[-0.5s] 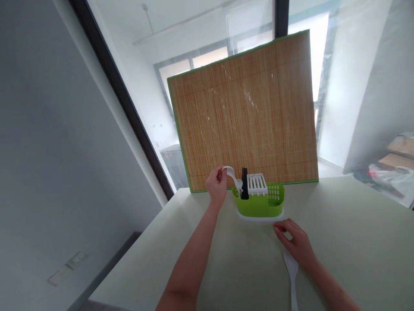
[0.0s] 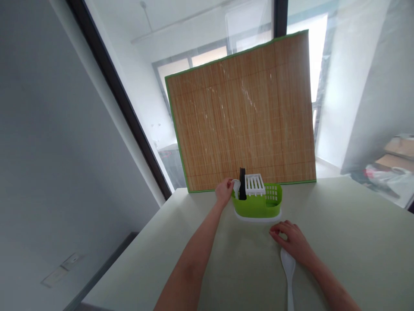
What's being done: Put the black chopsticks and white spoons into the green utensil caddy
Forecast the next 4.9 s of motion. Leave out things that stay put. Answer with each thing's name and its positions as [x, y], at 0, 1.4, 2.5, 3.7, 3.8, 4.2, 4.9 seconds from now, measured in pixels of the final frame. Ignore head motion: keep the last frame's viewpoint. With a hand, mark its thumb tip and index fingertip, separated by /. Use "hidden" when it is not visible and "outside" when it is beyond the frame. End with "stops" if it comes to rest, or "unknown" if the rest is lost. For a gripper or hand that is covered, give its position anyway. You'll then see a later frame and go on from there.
white spoon: [290, 278] [280, 269] [236, 188] hidden hidden hidden hidden
left hand: [233, 182]/[232, 180] [270, 239]/[270, 240] [232, 181]/[230, 182] [271, 263]/[264, 266] stops
right hand: [272, 233]/[272, 234] [276, 230]/[276, 237] [275, 233]/[276, 240] [274, 236]/[274, 241] [275, 236]/[274, 240] [266, 205]/[272, 192] [248, 195]/[260, 182]

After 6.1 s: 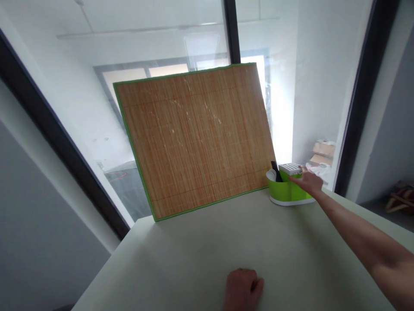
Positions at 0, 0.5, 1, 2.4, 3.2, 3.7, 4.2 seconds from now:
left hand: [259, 283]/[255, 291] [257, 282]/[253, 289] [257, 280]/[253, 289] [256, 286]/[259, 280] [255, 284]/[259, 282] [257, 279]/[260, 286] [259, 280]/[259, 286]
right hand: [289, 176]/[300, 167] [298, 175]/[305, 166] [272, 211]/[270, 210] [242, 267]/[239, 274] [243, 264]/[246, 277] [252, 247]/[247, 248] [292, 175]/[300, 167]

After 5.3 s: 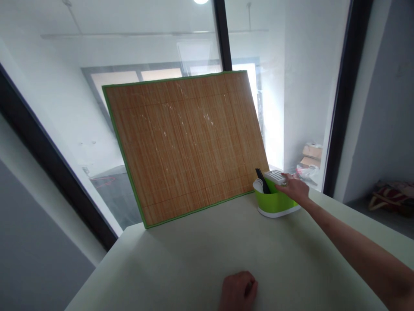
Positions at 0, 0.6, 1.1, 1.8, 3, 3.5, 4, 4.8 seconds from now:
green utensil caddy: [277, 198] [250, 233] [248, 235] [253, 233] stops
bunch of white spoons: [258, 187] [258, 187] [258, 187] [258, 187] [210, 210] [143, 275] outside outside
left hand: [253, 284]/[255, 287] [235, 267]/[237, 270] [231, 263]/[234, 269] [218, 227]/[210, 221] [200, 200]/[203, 201] [147, 240]/[148, 249] outside outside
right hand: [276, 184]/[283, 174] [248, 220]/[257, 206] [251, 230]/[262, 208] [252, 289]/[252, 293] stops

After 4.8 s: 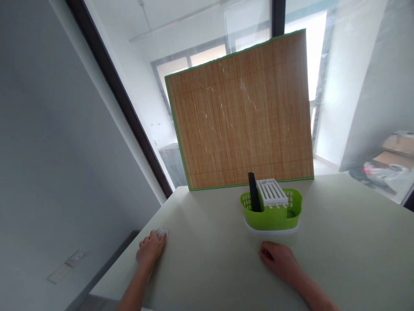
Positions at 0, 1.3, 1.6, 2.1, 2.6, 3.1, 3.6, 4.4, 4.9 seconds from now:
green utensil caddy: [272, 212] [272, 212] [272, 212] [272, 212] [272, 212] [272, 212] [272, 212] [238, 198] [182, 196]
bunch of black chopsticks: [254, 194] [250, 189] [230, 177] [152, 224] [132, 252] [133, 255] [134, 260] stops
bunch of white spoons: [157, 239] [153, 255] stops
left hand: [164, 234]/[153, 232] [252, 180]/[253, 185] [226, 163]/[231, 166] [166, 205]/[166, 209] [142, 236]/[141, 241] [147, 230]/[143, 230] [255, 220]/[254, 205] [226, 203]/[222, 201] [171, 200]/[170, 199]

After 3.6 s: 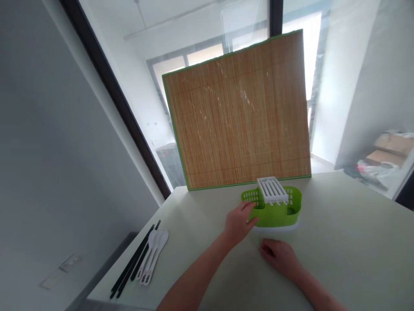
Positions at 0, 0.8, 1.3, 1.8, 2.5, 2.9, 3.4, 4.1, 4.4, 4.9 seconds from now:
green utensil caddy: [272, 209] [239, 197] [182, 196] [169, 199] stops
bunch of white spoons: [152, 256] [152, 256] [152, 256] [152, 256] [152, 256] [152, 256] [154, 253] [167, 239] [251, 232] [287, 243]
left hand: [257, 219]/[255, 204] [226, 203]/[222, 200] [171, 200]/[169, 199] [156, 201]/[155, 199] [228, 267]/[230, 255] [225, 265]/[227, 255] [155, 266]/[152, 257] [162, 253]/[166, 251] [241, 245]/[243, 236] [291, 268]/[290, 251]
right hand: [265, 250]/[265, 255] [264, 250]/[266, 255] [263, 250]/[266, 255] [262, 249]/[267, 255] [263, 251]/[267, 256] [264, 252]/[268, 256] [263, 251]/[267, 256] [263, 249]/[264, 253] [261, 237]/[263, 224] [287, 238]/[287, 228]

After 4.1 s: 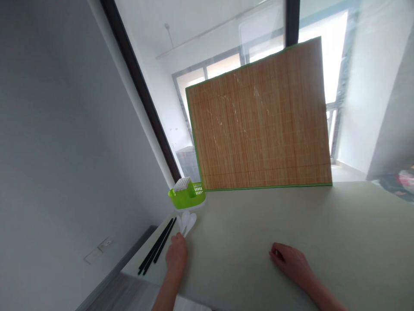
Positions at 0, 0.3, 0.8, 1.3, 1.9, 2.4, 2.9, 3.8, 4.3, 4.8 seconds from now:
bunch of black chopsticks: [158, 246] [158, 246] [158, 246] [158, 246] [159, 242] [165, 245] [197, 253] [232, 226] [267, 230] [282, 258]
bunch of white spoons: [184, 230] [261, 233] [299, 248] [301, 267] [304, 270] [304, 270] [304, 270] [304, 270] [309, 279] [308, 265]
left hand: [180, 241]/[183, 241] [250, 243]/[253, 236] [302, 274]/[302, 257] [252, 253]/[251, 238] [165, 242]/[157, 238] [169, 245]/[167, 240] [199, 251]/[197, 241] [235, 235]/[235, 235] [277, 241]/[276, 245] [289, 273]/[282, 249]
right hand: [273, 252]/[274, 255] [271, 238]/[274, 227] [299, 244]/[299, 234] [300, 246]/[295, 232] [298, 242]/[299, 230] [299, 242]/[298, 231] [299, 240]/[300, 231] [299, 238]/[298, 231] [297, 240]/[294, 232] [279, 258]/[269, 246]

